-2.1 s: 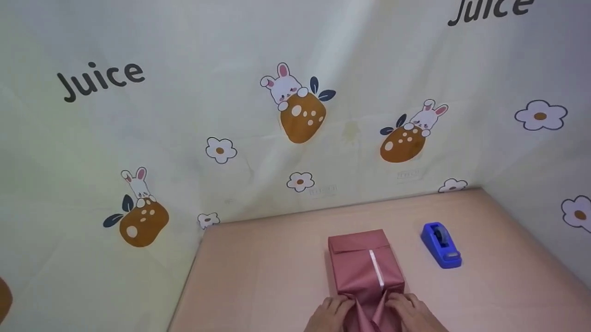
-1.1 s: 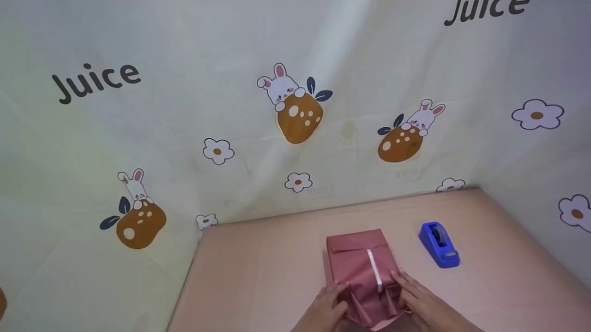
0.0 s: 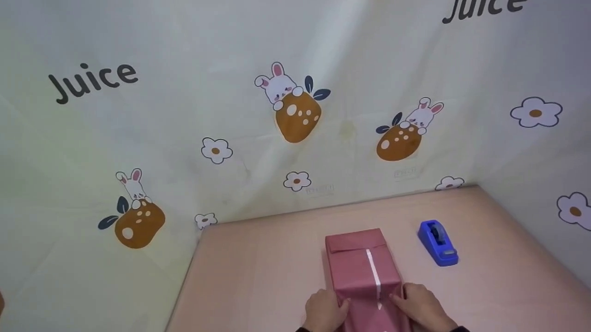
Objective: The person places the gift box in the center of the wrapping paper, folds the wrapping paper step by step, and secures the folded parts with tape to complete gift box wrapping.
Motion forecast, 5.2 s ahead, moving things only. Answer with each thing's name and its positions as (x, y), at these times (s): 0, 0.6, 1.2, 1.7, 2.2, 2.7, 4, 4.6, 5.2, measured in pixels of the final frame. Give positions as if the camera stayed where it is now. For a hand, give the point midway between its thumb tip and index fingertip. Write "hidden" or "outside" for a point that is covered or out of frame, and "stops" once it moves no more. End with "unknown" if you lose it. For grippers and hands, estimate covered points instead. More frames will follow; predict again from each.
left hand: (339, 308) (350, 310) (357, 316) (351, 311) (340, 307) (350, 301) (337, 280) (333, 289) (332, 288)
right hand: (393, 302) (383, 311) (382, 310) (378, 319) (387, 307) (384, 290) (381, 281) (378, 282) (379, 288)

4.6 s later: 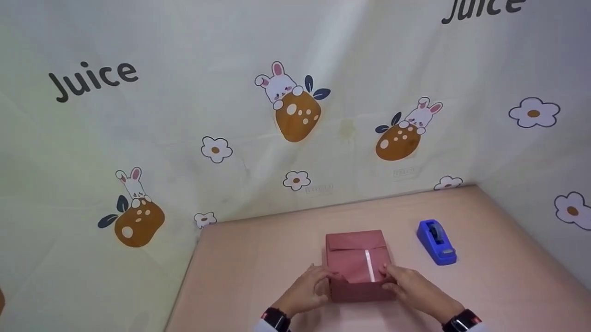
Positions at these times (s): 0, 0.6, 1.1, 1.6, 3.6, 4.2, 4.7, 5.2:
right hand: (377, 281) (378, 286) (378, 284) (377, 286) (381, 275) (381, 272) (366, 293) (367, 291)

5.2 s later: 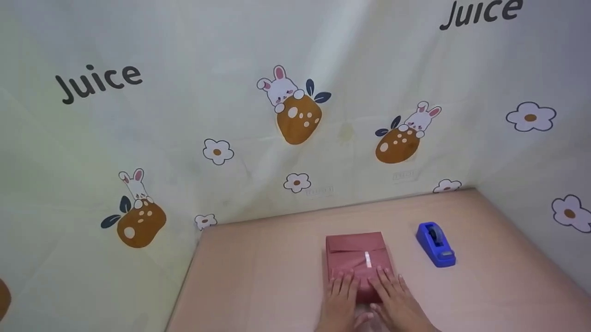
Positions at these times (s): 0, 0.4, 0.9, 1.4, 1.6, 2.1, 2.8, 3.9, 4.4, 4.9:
left hand: (362, 298) (358, 281) (360, 273) (357, 272) (356, 270) (344, 264) (375, 302) stops
right hand: (367, 293) (371, 287) (371, 278) (371, 270) (372, 271) (374, 267) (378, 266) (449, 252) stops

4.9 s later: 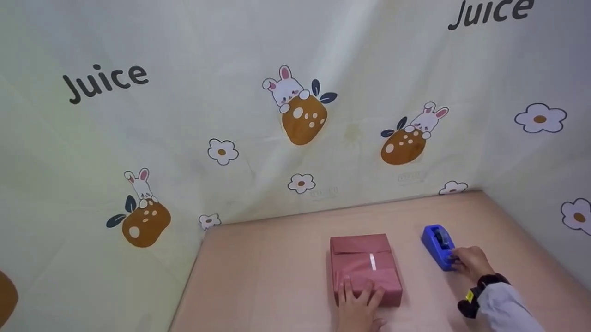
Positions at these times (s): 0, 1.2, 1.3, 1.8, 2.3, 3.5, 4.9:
piece of clear tape: hidden (455, 263) (457, 266) (455, 266) (457, 264) (454, 266) (422, 265)
right hand: (451, 257) (453, 269) (455, 271) (457, 273) (454, 270) (452, 276) (424, 270)

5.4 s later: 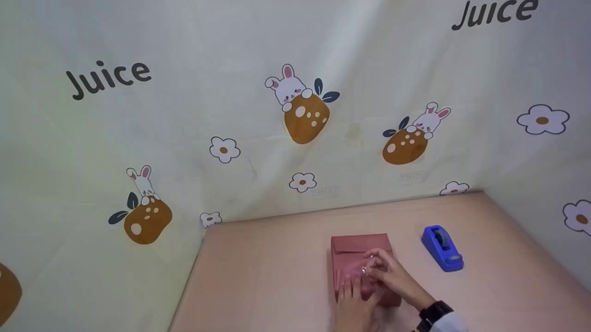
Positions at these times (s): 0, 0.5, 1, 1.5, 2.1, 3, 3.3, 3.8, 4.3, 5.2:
gift box in pink wrapping paper: (366, 268) (365, 268) (366, 268) (365, 268) (365, 268) (366, 269) (365, 268) (371, 266) (381, 260) (370, 272)
left hand: (375, 304) (346, 286) (342, 283) (346, 280) (350, 281) (336, 280) (337, 281) (338, 276) (346, 269) (331, 273)
right hand: (363, 264) (356, 267) (358, 269) (355, 272) (359, 276) (353, 294) (352, 296) (359, 293) (381, 282) (395, 263)

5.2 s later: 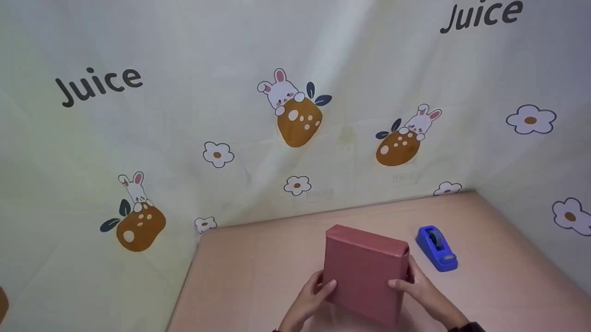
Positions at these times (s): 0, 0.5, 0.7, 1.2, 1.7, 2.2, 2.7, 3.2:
gift box in pink wrapping paper: (366, 274) (365, 275) (361, 276) (356, 278) (357, 283) stops
left hand: (327, 276) (331, 287) (328, 285) (323, 285) (325, 290) stops
right hand: (390, 265) (391, 252) (386, 257) (378, 264) stops

